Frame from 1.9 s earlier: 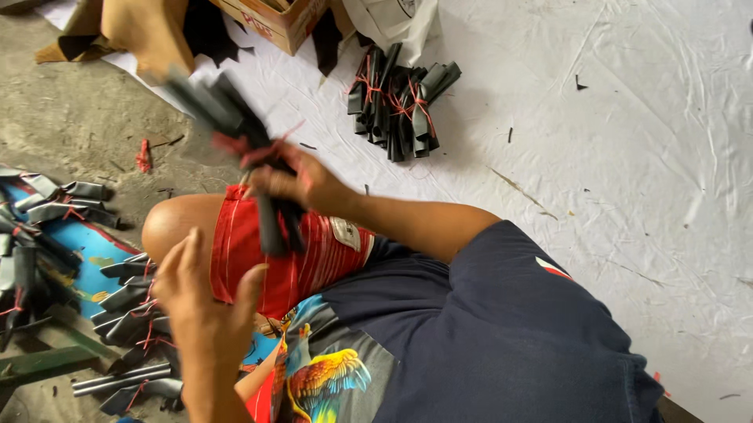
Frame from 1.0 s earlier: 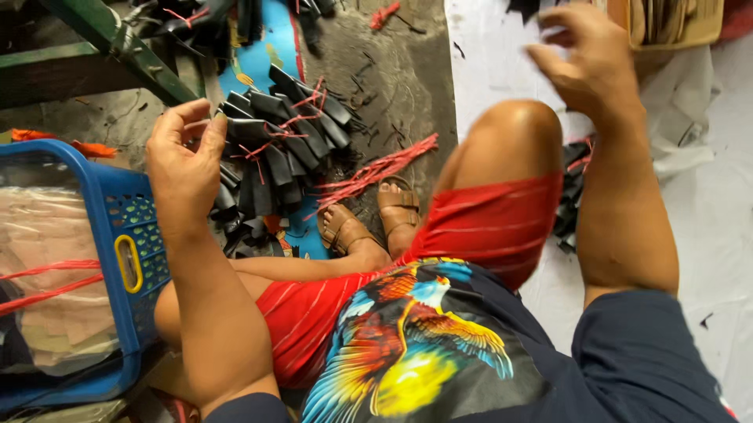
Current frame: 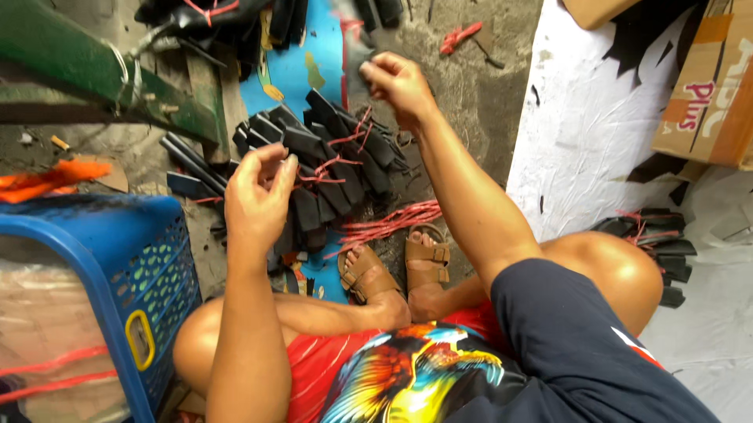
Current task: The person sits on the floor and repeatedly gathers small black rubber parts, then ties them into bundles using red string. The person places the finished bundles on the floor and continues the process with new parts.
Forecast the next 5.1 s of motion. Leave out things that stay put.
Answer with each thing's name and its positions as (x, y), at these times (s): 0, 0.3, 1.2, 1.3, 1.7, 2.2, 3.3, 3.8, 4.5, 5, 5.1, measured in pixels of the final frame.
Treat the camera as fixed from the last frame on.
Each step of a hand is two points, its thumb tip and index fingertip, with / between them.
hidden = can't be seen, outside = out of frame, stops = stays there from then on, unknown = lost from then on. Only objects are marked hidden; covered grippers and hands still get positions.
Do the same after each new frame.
bundle of black rubber parts: (354, 41) (251, 163) (300, 180) (293, 187) (267, 184) (98, 240) (208, 191) (228, 184) (229, 161) (205, 221) (182, 240)
left hand: (292, 161)/(286, 151) (272, 176)/(270, 163) (316, 209)/(316, 177) (319, 208)/(312, 180) (292, 188)/(284, 181) (91, 229)/(120, 224) (216, 192)/(204, 196) (254, 193)/(227, 194) (248, 147)/(255, 156) (207, 197)/(205, 181) (195, 217)/(196, 207)
right hand: (362, 71)/(368, 72) (306, 173)/(309, 166) (310, 197)/(310, 183) (314, 201)/(312, 184) (292, 205)/(283, 186) (290, 200)/(293, 188) (264, 202)/(269, 189) (278, 182)/(279, 184) (315, 3)/outside (306, 169)/(299, 159) (279, 263)/(257, 257)

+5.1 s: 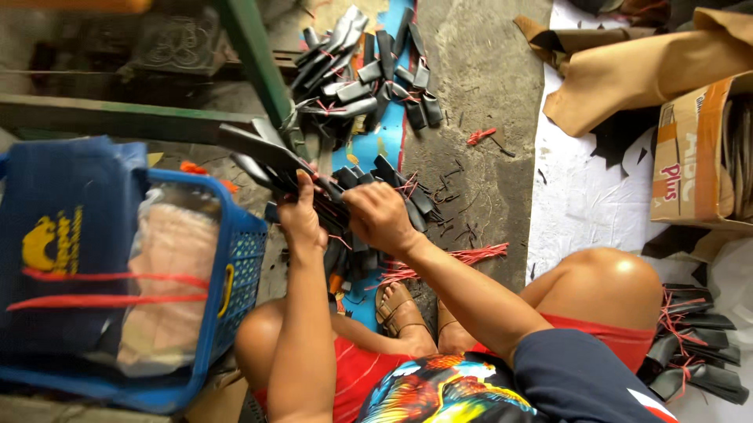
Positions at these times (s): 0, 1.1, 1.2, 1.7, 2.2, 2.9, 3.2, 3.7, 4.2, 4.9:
bundle of black rubber parts: (300, 182) (326, 196) (326, 195) (332, 185) (335, 173) (320, 182) (320, 178) (339, 185) (381, 208) (381, 210)
red string: hidden hidden hidden hidden hidden hidden (408, 266) (419, 205) (434, 187) (422, 180)
left hand: (309, 174)/(307, 178) (338, 184)/(336, 178) (340, 184)/(336, 178) (341, 187)/(352, 174) (348, 184)/(354, 173) (323, 178)/(328, 175) (331, 182)/(336, 181) (346, 191)/(349, 189) (382, 218)/(397, 206) (388, 233)/(388, 224)
right hand: (352, 206)/(343, 192) (351, 232)/(341, 202) (346, 240)/(343, 199) (354, 227)/(349, 192) (366, 217)/(364, 185) (401, 250)/(402, 247) (401, 258)/(399, 257) (418, 211)/(417, 214) (445, 197)/(440, 189) (442, 191)/(433, 194)

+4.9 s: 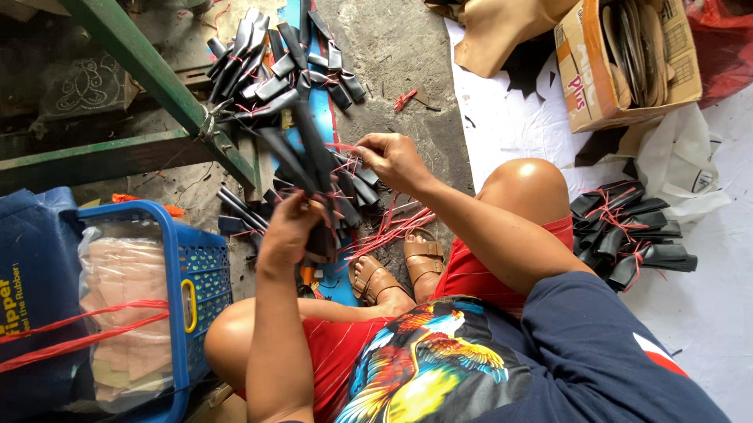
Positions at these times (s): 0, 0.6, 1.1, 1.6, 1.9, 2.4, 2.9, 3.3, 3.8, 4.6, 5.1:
bundle of black rubber parts: (312, 188) (329, 192) (377, 175) (459, 213) (449, 213) (451, 221) (455, 221) (451, 212) (452, 214) (445, 208) (448, 215)
red string: (339, 148) (311, 193) (342, 200) (423, 212) (434, 223) (449, 236) (445, 221) (442, 217) (455, 217) (451, 231) (465, 250)
left hand: (324, 207)/(322, 199) (342, 211)/(322, 192) (372, 222)/(359, 197) (444, 230)/(429, 217) (410, 204)/(420, 197) (444, 227)/(445, 233) (432, 225)/(435, 237) (440, 223)/(441, 235) (443, 221)/(444, 233) (448, 219)/(451, 216) (446, 217)/(451, 225)
right hand: (358, 152)/(351, 157) (337, 193)/(338, 198) (380, 208)/(383, 216) (450, 212)/(448, 196) (449, 222)/(449, 209) (459, 224)/(456, 221) (469, 196)/(464, 175) (452, 223)/(447, 219) (454, 224)/(454, 212) (462, 214)/(458, 216) (466, 236)/(455, 230)

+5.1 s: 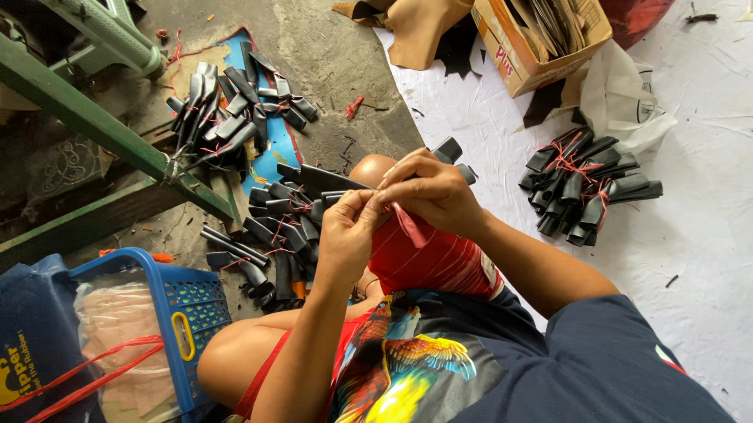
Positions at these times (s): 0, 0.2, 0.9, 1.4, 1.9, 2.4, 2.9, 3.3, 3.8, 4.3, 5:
bundle of black rubber parts: (376, 190) (374, 191) (378, 200) (381, 185) (391, 199) (392, 199) (390, 193) (391, 194) (391, 193) (390, 194) (385, 198)
red string: (400, 217) (397, 180) (388, 195) (381, 197) (385, 197) (369, 184) (386, 178) (388, 198) (386, 195) (385, 198) (387, 210)
left hand: (381, 194)/(389, 201) (384, 197)/(390, 205) (363, 213)/(371, 222) (371, 194)/(382, 202) (380, 210)/(387, 215) (370, 199)/(374, 209) (378, 199)/(372, 210) (390, 209)/(390, 207) (389, 209)/(393, 218) (388, 208)/(389, 219) (396, 233)/(378, 207)
right hand: (390, 202)/(379, 199) (394, 189)/(389, 192) (419, 154)/(418, 160) (388, 261)/(381, 261) (376, 180)/(381, 189) (387, 205)/(377, 202) (388, 208)/(381, 208) (398, 206)/(398, 208) (398, 217)/(393, 202) (395, 215)/(399, 215) (402, 234)/(413, 215)

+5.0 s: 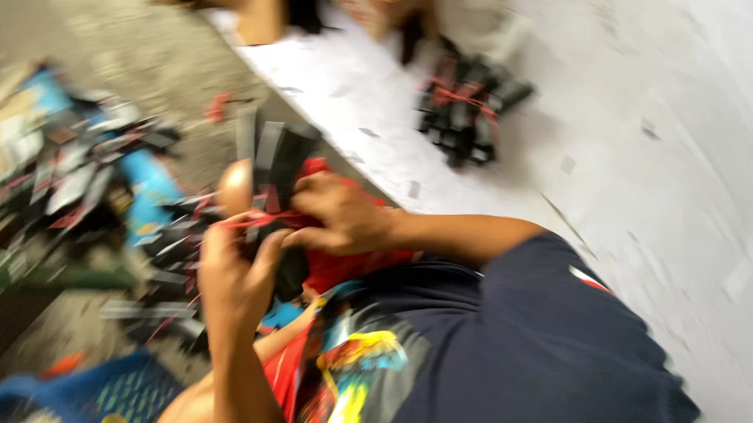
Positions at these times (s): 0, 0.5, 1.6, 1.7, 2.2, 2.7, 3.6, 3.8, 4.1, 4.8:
bundle of black rubber parts: (273, 200) (409, 72) (474, 76) stops
red string: (265, 220) (402, 58) hidden hidden hidden hidden hidden hidden hidden hidden
bundle of black rubber parts: hidden hidden (140, 135) (153, 132) (160, 149) (221, 237) (23, 376) (24, 406) (39, 375) (49, 324)
left hand: (286, 240)/(256, 220) (205, 237)/(213, 197) (97, 256)/(107, 251) (116, 250)/(121, 249) (142, 251)/(148, 254) (128, 260)/(131, 263) (11, 350)/outside (15, 383)/(12, 384) (41, 346)/(42, 353) (53, 314)/(74, 302)
right hand: (289, 239)/(297, 212) (389, 91)/(404, 95) (183, 145)/(189, 138) (181, 148)/(188, 136) (181, 162)/(186, 158) (263, 243)/(256, 227) (111, 337)/(92, 325) (205, 308)/(198, 292) (222, 308)/(215, 300) (110, 286)/(66, 286)

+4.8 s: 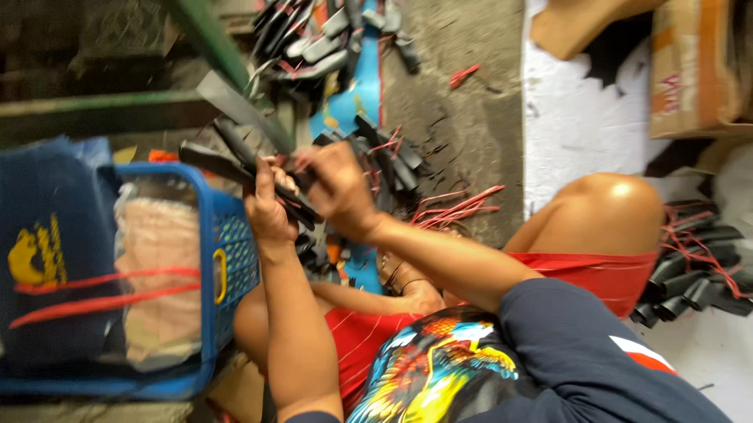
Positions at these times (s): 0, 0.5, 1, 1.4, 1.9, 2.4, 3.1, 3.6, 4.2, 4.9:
bundle of black rubber parts: (259, 170) (278, 175) (285, 147) (298, 134) (274, 177) (262, 194) (294, 174) (337, 185) (386, 172) (367, 182)
red string: hidden hidden hidden hidden hidden (438, 205) (417, 214) (380, 151) (389, 185) (420, 201)
left hand: (261, 161)/(275, 161) (274, 163)/(277, 169) (303, 147)/(297, 154) (314, 139)/(317, 142) (296, 157)/(296, 153) (277, 177)/(279, 167) (323, 167)/(314, 162) (364, 200)/(356, 192) (401, 218)/(387, 194) (364, 193)/(381, 184)
right hand: (316, 179)/(297, 158) (303, 189)/(286, 171) (349, 74)/(363, 73) (376, 49)/(377, 33) (322, 192)/(302, 171) (426, 185)/(425, 183) (416, 218)/(420, 214) (397, 163)/(394, 164) (371, 185)/(385, 178) (450, 177)/(434, 178)

